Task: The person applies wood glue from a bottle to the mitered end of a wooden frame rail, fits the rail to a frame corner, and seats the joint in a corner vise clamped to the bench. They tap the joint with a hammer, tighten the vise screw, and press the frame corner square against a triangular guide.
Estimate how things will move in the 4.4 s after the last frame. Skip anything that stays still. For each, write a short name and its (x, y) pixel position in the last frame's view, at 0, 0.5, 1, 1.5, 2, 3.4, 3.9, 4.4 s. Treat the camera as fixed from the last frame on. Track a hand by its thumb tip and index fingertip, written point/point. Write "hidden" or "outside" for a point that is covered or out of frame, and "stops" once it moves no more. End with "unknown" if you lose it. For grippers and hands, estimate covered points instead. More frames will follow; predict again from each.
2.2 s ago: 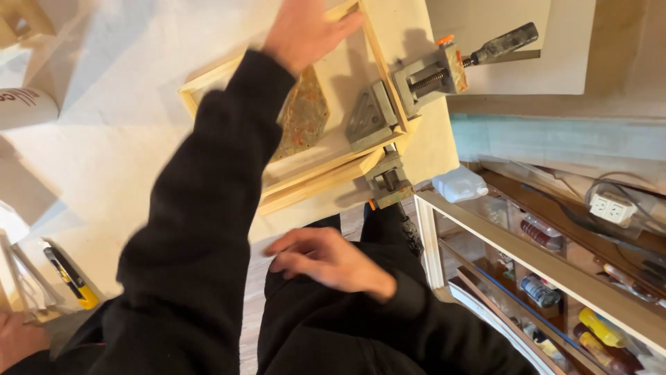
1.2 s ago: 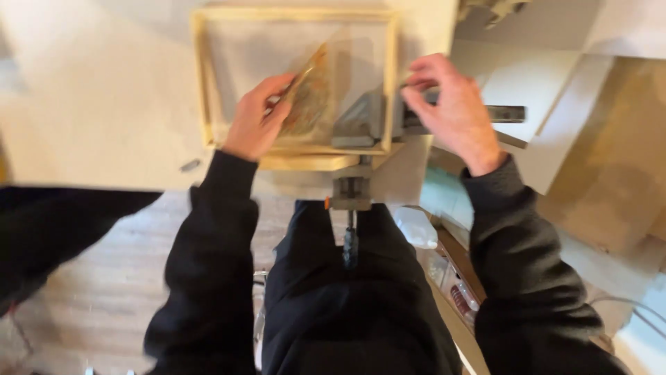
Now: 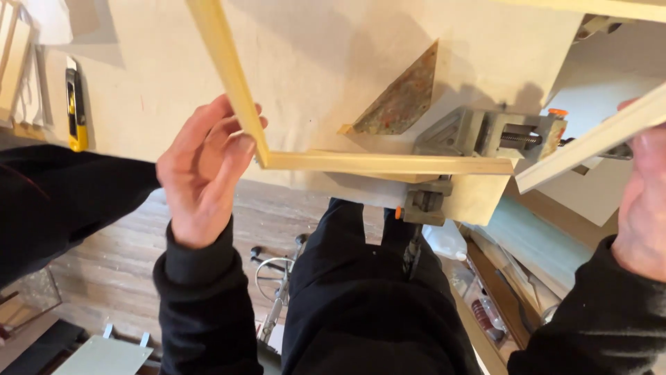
rectangular wooden frame: (406, 73) (435, 89) (387, 77) (378, 81) (381, 81) (375, 82) (374, 91) (379, 108)
paint-stained triangular guide: (404, 98) (404, 98) (404, 98) (404, 98) (404, 98) (462, 125) (442, 137) (433, 165)
short mitered wooden block: (380, 175) (380, 175) (380, 175) (380, 175) (380, 175) (380, 175) (380, 175) (370, 189)
left hand: (245, 141)/(231, 104) (237, 150)/(227, 110) (271, 94)/(272, 71) (278, 115)/(267, 83) (280, 110)/(262, 78) (429, 127)/(448, 93) (390, 178)/(387, 126) (344, 189)/(367, 170)
right hand: (646, 138)/(643, 117) outside (510, 86)/(520, 60) (496, 89)/(506, 65) (495, 91)/(507, 66) (498, 84)/(506, 54) (488, 106)/(495, 72) (442, 194)/(428, 149)

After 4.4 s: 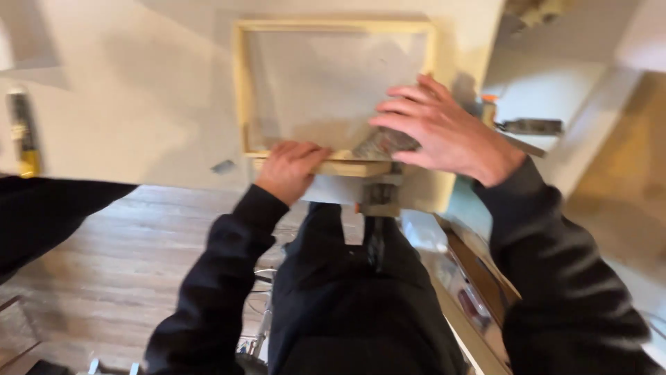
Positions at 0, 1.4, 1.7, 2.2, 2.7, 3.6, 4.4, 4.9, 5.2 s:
rectangular wooden frame: (333, 91) (328, 80) (319, 91) (311, 89) (308, 82) (320, 85) stops
paint-stained triangular guide: (385, 138) (389, 117) (389, 117) (389, 120) (391, 122) (400, 113) stops
short mitered wooden block: (331, 167) (348, 159) (358, 163) (351, 166) (350, 165) (369, 164) (355, 160) stops
left hand: (309, 171)/(328, 150) (315, 175)/(334, 164) (330, 181)/(355, 172) (316, 161)/(333, 149) (299, 153)/(313, 146) (365, 181)/(380, 163) (379, 178)/(385, 165) stops
right hand: (395, 163)/(379, 123) (410, 216)/(418, 204) (404, 178)/(426, 163) (394, 175)/(407, 136) (395, 175)/(411, 136) (396, 174)/(412, 137) (359, 260)/(378, 245) (371, 255)/(366, 240) (367, 259)/(368, 242)

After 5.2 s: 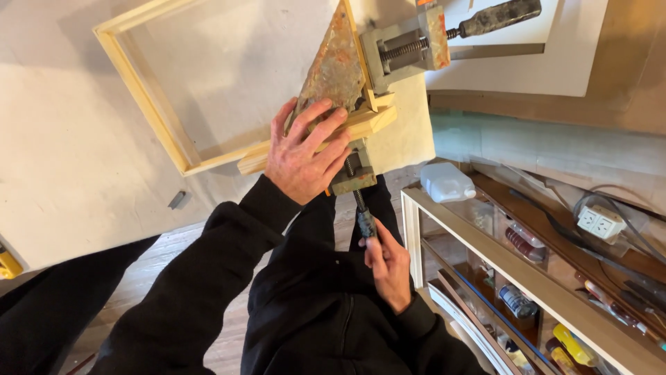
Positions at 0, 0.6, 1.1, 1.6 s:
right hand: (372, 237)/(370, 219) (368, 234)/(363, 221) (375, 226)/(354, 224) (396, 214)/(390, 205)

